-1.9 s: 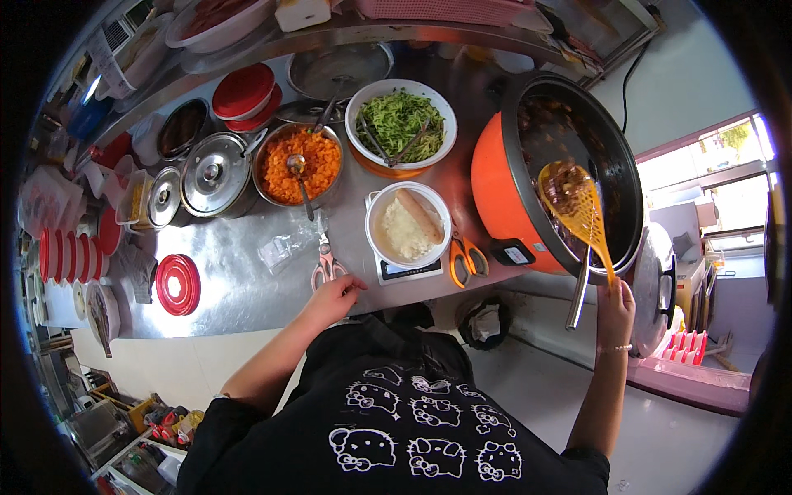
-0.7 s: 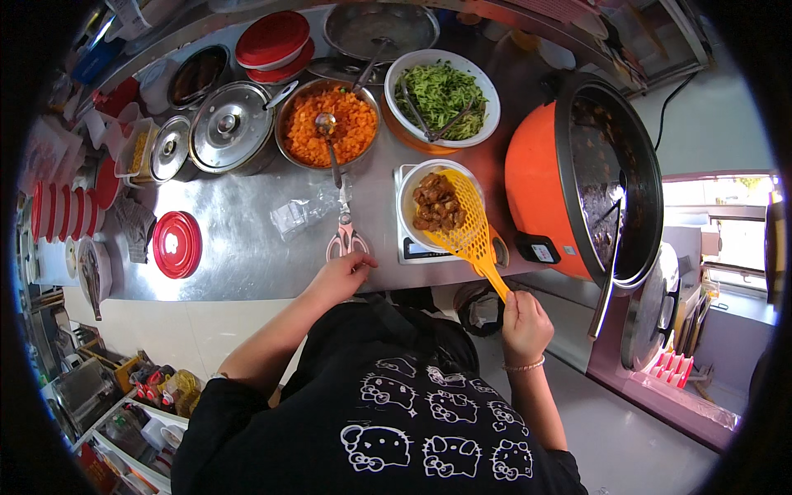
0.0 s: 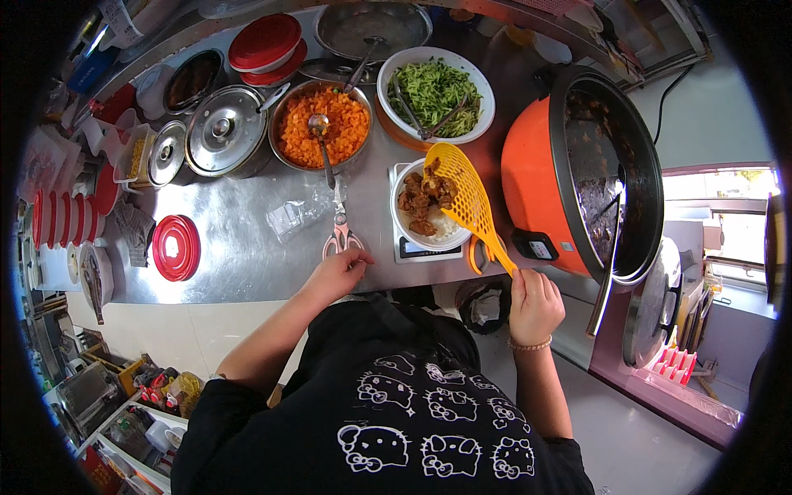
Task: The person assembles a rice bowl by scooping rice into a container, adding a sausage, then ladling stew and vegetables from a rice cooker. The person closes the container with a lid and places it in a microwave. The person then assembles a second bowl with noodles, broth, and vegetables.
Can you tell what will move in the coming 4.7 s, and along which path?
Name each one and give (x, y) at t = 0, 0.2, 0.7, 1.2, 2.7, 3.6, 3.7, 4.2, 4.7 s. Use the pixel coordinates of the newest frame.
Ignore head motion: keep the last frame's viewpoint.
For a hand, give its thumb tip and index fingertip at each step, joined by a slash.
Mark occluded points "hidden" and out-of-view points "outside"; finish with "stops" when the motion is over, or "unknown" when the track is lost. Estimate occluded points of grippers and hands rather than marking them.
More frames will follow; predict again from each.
yellow slotted spoon: (465, 200) (466, 199) (472, 198) (488, 194) (616, 230) (598, 216) stops
right hand: (517, 272)/(523, 273) (518, 270)/(525, 268) (527, 269)/(533, 266) (532, 260)/(539, 259) (597, 276)/(596, 257) (426, 236)/(436, 229) stops

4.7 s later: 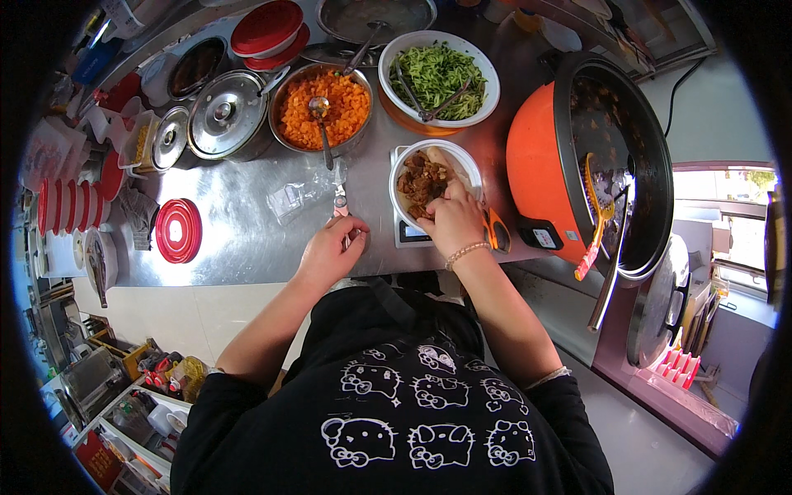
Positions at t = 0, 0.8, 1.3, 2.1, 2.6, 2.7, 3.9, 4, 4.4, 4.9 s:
right hand: (427, 222)/(432, 216) (470, 201)/(478, 194) (595, 161)/(602, 157) (419, 217)/(430, 214) (414, 219)/(424, 214) (414, 220)/(425, 214) (438, 202)/(442, 191) (432, 204)/(438, 192) (430, 206)/(435, 195) (429, 220)/(435, 214)

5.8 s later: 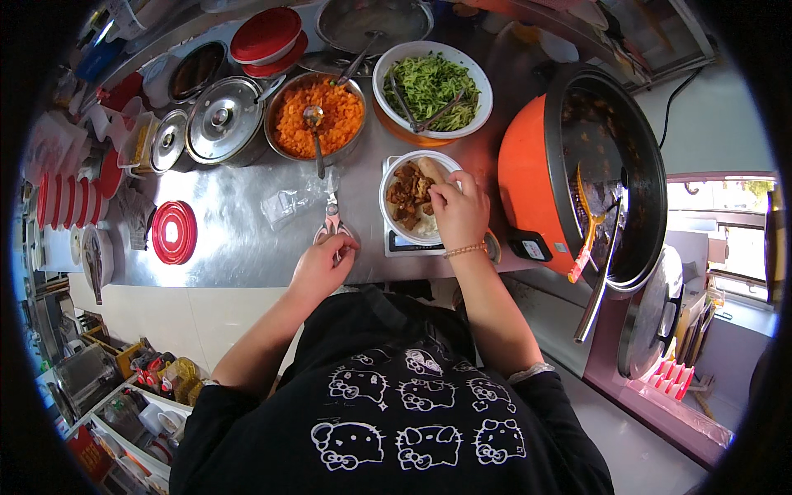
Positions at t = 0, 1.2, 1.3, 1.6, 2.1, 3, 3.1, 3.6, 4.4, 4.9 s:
small steel spoon: (316, 136) (316, 136) (316, 136) (316, 136) (316, 136) (316, 136) (316, 136) (316, 136) (316, 136) (334, 112)
left hand: (350, 254)/(352, 248) (341, 260)/(343, 252) (327, 267)/(329, 259) (306, 275)/(309, 270) (305, 268)/(309, 263) (320, 264)/(323, 259) (324, 263)/(327, 258) (326, 264)/(329, 258) (339, 239)/(342, 238) (407, 222)/(405, 224)
right hand: (435, 195)/(438, 192) (458, 142)/(470, 130) (444, 126)/(467, 110) (442, 123)/(460, 104) (457, 117)/(460, 102) (439, 228)/(438, 208) (439, 232)/(435, 215) (440, 227)/(435, 213) (343, 190)/(335, 168) (354, 112)/(354, 112)

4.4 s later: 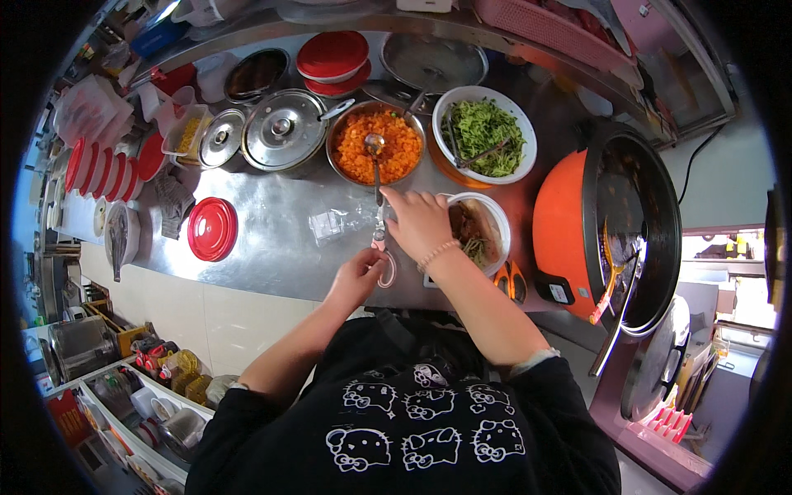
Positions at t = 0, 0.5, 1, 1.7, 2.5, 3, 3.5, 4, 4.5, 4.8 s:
white takeaway bowl with rice and sausage: (474, 235) (472, 232) (467, 237) (366, 249) (347, 237) (341, 234) (340, 235) (338, 233) stops
small steel spoon: (376, 165) (394, 143) (408, 155) (417, 172) (422, 165) (396, 208) (385, 207) (390, 206) (412, 176) (420, 174)
portion of stewed meat: (463, 224) (453, 231) (443, 238) (345, 242) (327, 233) (320, 232) (319, 232) (317, 230) stops
pinch of shredded cucumber: (475, 251) (469, 256) (462, 260) (370, 270) (355, 255) (350, 253) (350, 252) (348, 250) stops
left hand: (382, 264)/(385, 263) (447, 256)/(443, 257) (441, 259)/(441, 255) (341, 275)/(342, 271) (329, 269)/(328, 265) (324, 266)/(324, 266) (321, 265)/(322, 265) (320, 265)/(321, 261) stops
right hand: (395, 219)/(391, 197) (413, 147)/(412, 146) (430, 167)/(428, 160) (444, 162)/(432, 166) (450, 161)/(438, 162) (429, 208)/(419, 209) (416, 234)/(407, 225) (426, 223)/(420, 216) (440, 175)/(430, 176) (455, 171)/(441, 172)

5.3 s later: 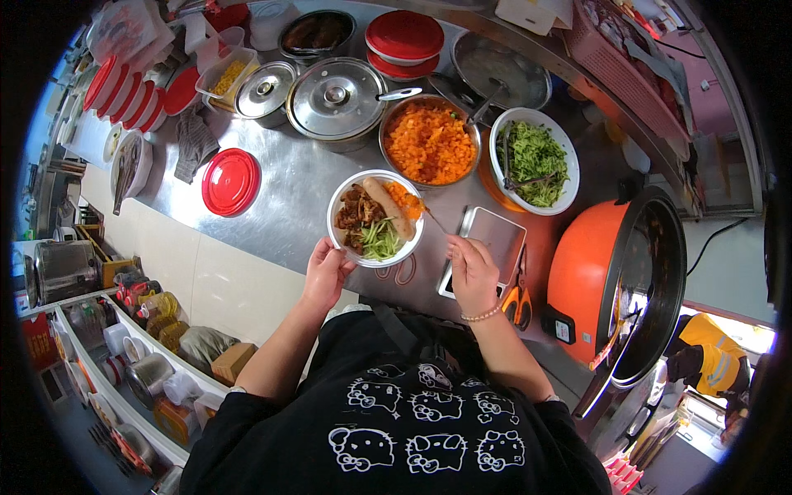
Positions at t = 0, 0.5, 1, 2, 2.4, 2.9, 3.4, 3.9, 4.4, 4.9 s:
yellow slotted spoon: (618, 322) (618, 322) (618, 322) (618, 322) (618, 322) (618, 322) (618, 322) (618, 322) (621, 312) (645, 280)
white takeaway bowl with rice and sausage: (375, 219) (373, 220) (372, 222) (403, 241) (452, 248) (466, 251) (494, 247) (495, 242) (511, 246) (511, 246)
long steel ladle: (616, 360) (616, 360) (616, 360) (616, 360) (616, 360) (616, 360) (616, 360) (616, 360) (650, 362) (678, 367)
small steel spoon: (432, 217) (434, 230) (460, 189) (450, 161) stops
portion of stewed meat: (356, 212) (355, 213) (353, 215) (385, 231) (437, 237) (452, 238) (484, 235) (486, 228) (505, 234) (505, 234)
pinch of shredded cucumber: (379, 239) (377, 240) (377, 241) (401, 263) (447, 268) (459, 272) (489, 268) (485, 259) (510, 267) (510, 267)
left hand: (341, 247)/(342, 242) (340, 248)/(341, 245) (339, 250)/(339, 247) (362, 265)/(364, 262) (410, 262)/(413, 261) (423, 263)/(429, 259) (455, 254)/(457, 254) (451, 247)/(453, 244) (584, 339)/(574, 346) (616, 339)/(601, 335)
right hand: (458, 249)/(451, 239) (461, 253)/(454, 244) (491, 208)/(478, 202) (548, 188)/(552, 184) (518, 253)/(519, 244) (487, 291)/(482, 276) (534, 314)/(532, 306) (560, 375)/(579, 379) (646, 370)/(651, 369) (664, 404)/(667, 401)

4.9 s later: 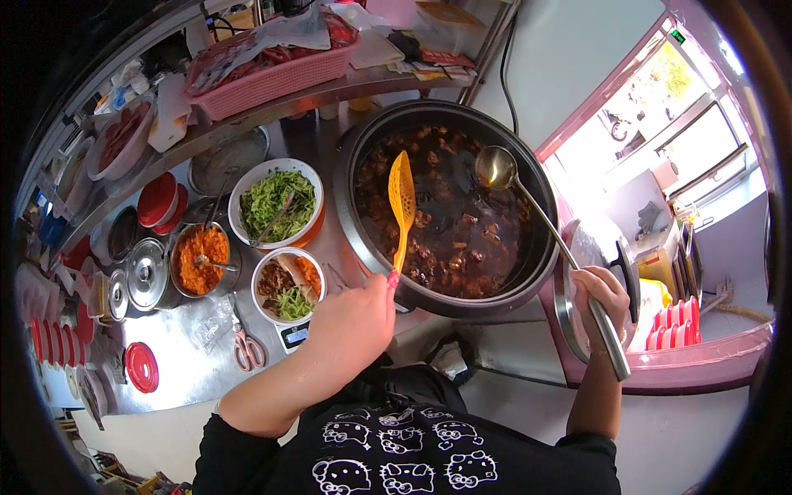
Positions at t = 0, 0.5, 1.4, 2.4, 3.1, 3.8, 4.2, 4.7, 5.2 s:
yellow slotted spoon: (403, 207) (429, 232) (418, 235) (402, 228) stops
white takeaway bowl with rice and sausage: (288, 286) (288, 286) (288, 286) (288, 286) (290, 289) (341, 308) (346, 313) (361, 324) (364, 323)
long steel ladle: (554, 235) (530, 241) (511, 267) (526, 252) (537, 266) (538, 277) (535, 284) (521, 321) (511, 348)
portion of stewed meat: (272, 283) (272, 283) (272, 283) hidden (274, 287) (329, 291) (334, 294) (354, 302) (358, 301)
pinch of shredded cucumber: (293, 303) (293, 303) (293, 303) hidden (293, 306) (329, 328) (332, 332) (344, 341) (347, 339)
left hand: (393, 295)/(374, 304) (389, 289)/(388, 307) (384, 274)/(382, 297) (307, 268)/(309, 262) (285, 326)/(283, 324) (301, 331)/(301, 331) (305, 334)/(305, 334) (317, 341)/(317, 342) (319, 340)/(319, 341)
right hand: (577, 284)/(577, 278) (590, 287)/(577, 290) (559, 296)/(551, 304) (604, 265)/(586, 272) (597, 281)/(578, 286) (594, 295)/(576, 298) (613, 310)/(594, 314) (616, 356)/(596, 359) (625, 401)/(601, 406)

